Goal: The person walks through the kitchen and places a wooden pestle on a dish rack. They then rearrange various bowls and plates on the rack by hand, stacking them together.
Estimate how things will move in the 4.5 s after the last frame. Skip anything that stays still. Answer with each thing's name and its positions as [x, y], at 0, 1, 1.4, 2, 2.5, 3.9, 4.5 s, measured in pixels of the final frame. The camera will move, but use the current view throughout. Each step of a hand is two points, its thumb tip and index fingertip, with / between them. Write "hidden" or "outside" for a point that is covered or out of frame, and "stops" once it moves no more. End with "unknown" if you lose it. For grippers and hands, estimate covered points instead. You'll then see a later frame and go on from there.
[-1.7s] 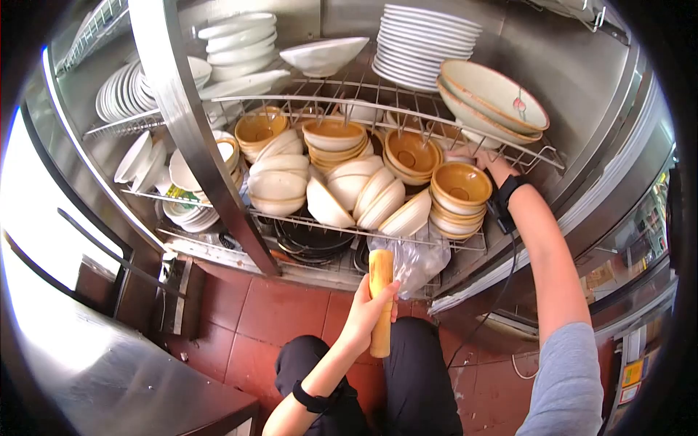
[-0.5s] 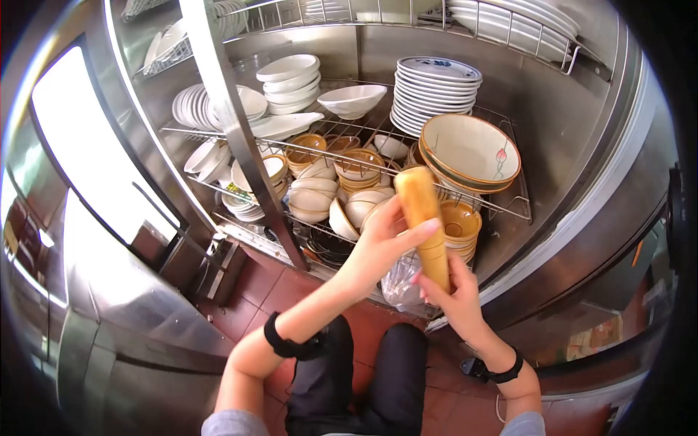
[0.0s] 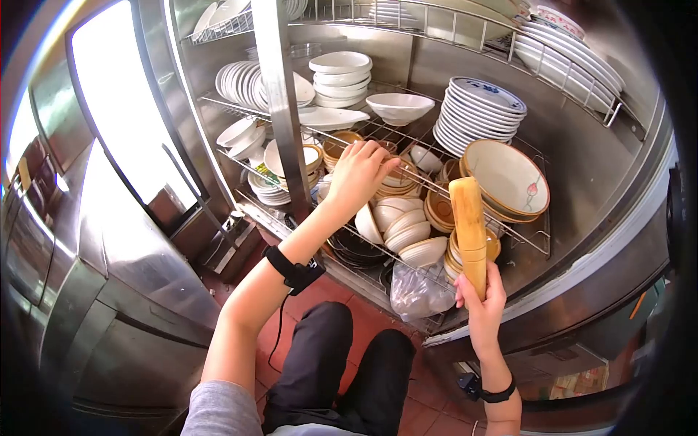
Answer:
wooden pestle: [470, 238] [406, 145] [404, 147] [419, 141] stops
left hand: [396, 165]/[388, 157] [384, 172]/[374, 156] [387, 175]/[375, 159] [388, 189]/[387, 160] [383, 227]/[382, 203] [344, 218]/[338, 197] [355, 228]/[357, 219]
right hand: [462, 277]/[470, 258] [405, 158]/[413, 149] [406, 166]/[412, 156] [425, 200]/[432, 180] [443, 211]/[456, 191] [443, 211]/[454, 192] [461, 241]/[472, 225]

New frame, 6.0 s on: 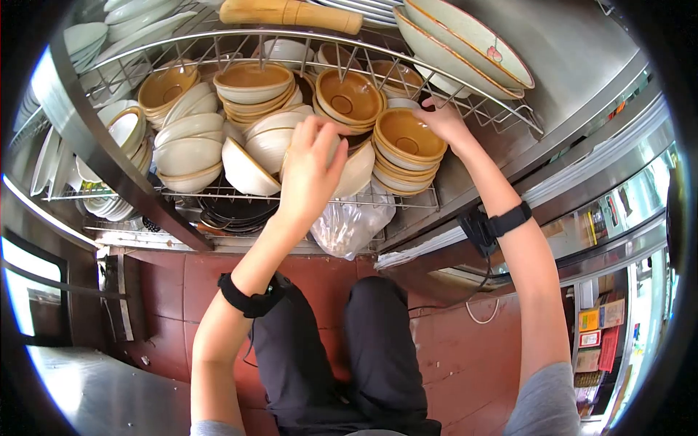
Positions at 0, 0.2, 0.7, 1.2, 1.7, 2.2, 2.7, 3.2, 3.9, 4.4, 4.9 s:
stack of two brown-and-white bowls: hidden hidden hidden [369, 60] [369, 60] [369, 60] [364, 49] [361, 41] [388, 60] [420, 108] [438, 178]
left hand: [340, 146]/[343, 134] [338, 133]/[338, 122] [363, 125]/[364, 117] [370, 58]/[359, 57] [352, 40]/[346, 42] [352, 35]/[349, 38] [354, 34]/[352, 38] [341, 32]/[341, 37] [337, 57]/[339, 64] [375, 87]/[374, 93] [404, 172]/[391, 150]
right hand: [412, 112]/[423, 108] [411, 125]/[426, 117] [409, 169]/[443, 140] [405, 180]/[441, 146] [401, 178]/[433, 148] [401, 180]/[436, 147] [403, 180]/[436, 147] [402, 182]/[436, 147] [402, 183]/[438, 146] [443, 171]/[436, 155] [459, 192]/[442, 173]

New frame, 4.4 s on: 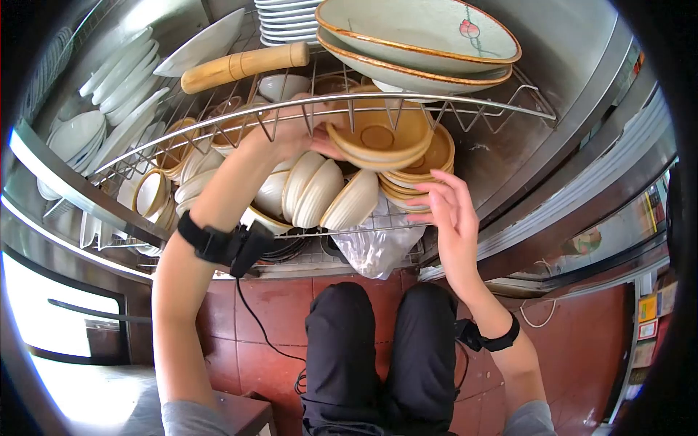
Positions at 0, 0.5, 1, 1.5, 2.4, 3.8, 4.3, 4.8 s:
stack of two brown-and-white bowls: [380, 133] [420, 208] [449, 258] [455, 272] [448, 273] [180, 52] [210, 75] [221, 76]
left hand: [343, 114]/[349, 118] [382, 207]/[371, 180] [417, 224]/[403, 216] [430, 237]/[422, 236] [368, 245]/[369, 238] [174, 103]/[143, 49] [194, 127]/[178, 70] [187, 97]/[186, 61]
right hand: [435, 194]/[429, 173] [452, 218]/[440, 192] [481, 278]/[476, 233] [492, 290]/[486, 244] [486, 292]/[474, 252] [225, 6]/[224, 28] [239, 42]/[238, 58] [247, 45]/[250, 59]

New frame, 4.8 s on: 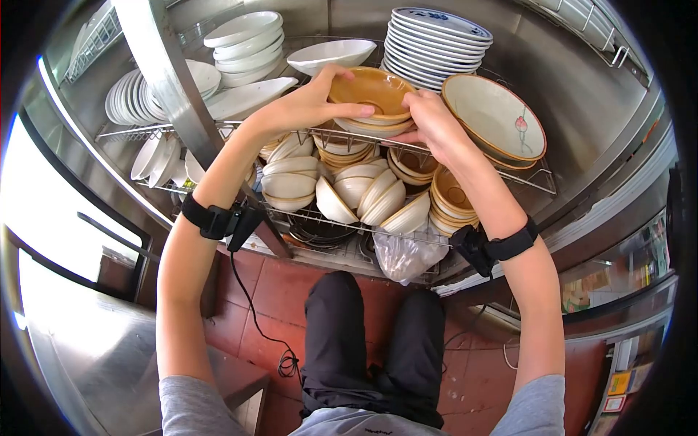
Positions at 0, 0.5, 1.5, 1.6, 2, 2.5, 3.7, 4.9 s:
stack of two brown-and-white bowls: [373, 102] [372, 102] [372, 119] stops
left hand: [366, 113]/[350, 78] [364, 107]/[354, 74] [295, 105]/[292, 87] [322, 141]/[320, 133] [388, 205]/[387, 183] [392, 215]/[395, 202] [360, 218]/[338, 196] [350, 212]/[318, 174]
right hand: [405, 96]/[394, 99] [415, 117]/[425, 94] [485, 322]/[473, 303] [448, 256]/[446, 250] [447, 170]/[450, 170] [445, 158]/[452, 166] [407, 207]/[408, 190] [362, 215]/[363, 203]

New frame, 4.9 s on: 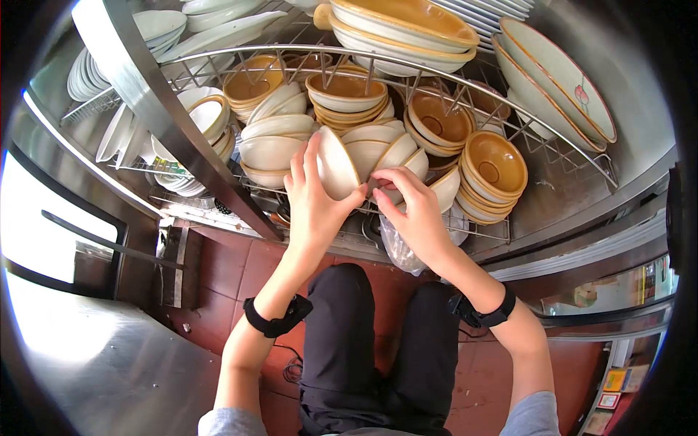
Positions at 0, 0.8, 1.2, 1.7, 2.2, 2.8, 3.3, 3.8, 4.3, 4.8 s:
brown-and-white bowl: [337, 166] [418, 273] [493, 20] outside [413, 1] [416, 6] stops
brown-and-white bowl: [443, 190] [443, 190] [443, 190] [443, 190] [443, 190] [443, 190] [432, 192] [433, 187] [445, 202] [482, 191]
left hand: [359, 190]/[314, 136] [397, 359]/[355, 236] [585, 181]/outside outside [372, 6]/outside [296, 6]/outside [395, 215]/[392, 204] [414, 215]/[398, 200] [418, 213]/[423, 205] [483, 339]/[473, 176]
right hand: [377, 195]/[379, 177] [459, 271]/[456, 229] [538, 180]/[571, 35] [442, 33]/[483, 25] [436, 32]/[473, 22] [427, 220]/[455, 169] [408, 214]/[449, 164] [413, 209]/[446, 164] [437, 222]/[472, 171] [491, 322]/[582, 193]

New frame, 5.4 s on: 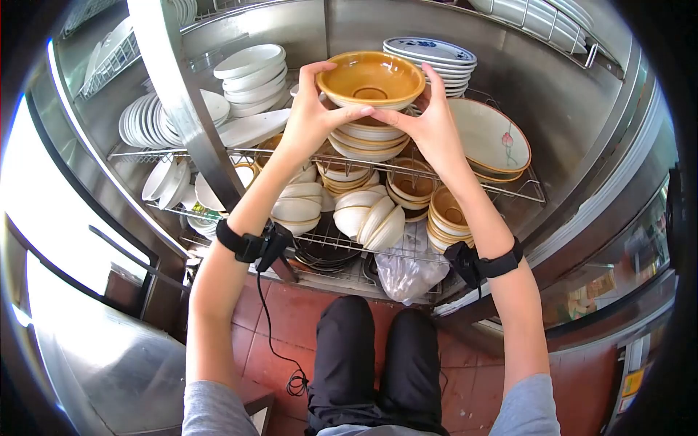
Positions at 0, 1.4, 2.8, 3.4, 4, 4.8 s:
brown-and-white bowl: [371, 82] [371, 105] stops
left hand: [373, 115]/[332, 65] [360, 136]/[340, 78] [373, 237]/[354, 237] [371, 233]/[359, 233] [377, 240]/[361, 233] [382, 237]/[362, 215]
right hand: [373, 117]/[415, 68] [370, 133]/[402, 99] [372, 241]/[379, 195] [373, 233]/[387, 199] [378, 230]/[393, 195] [378, 209]/[392, 195]

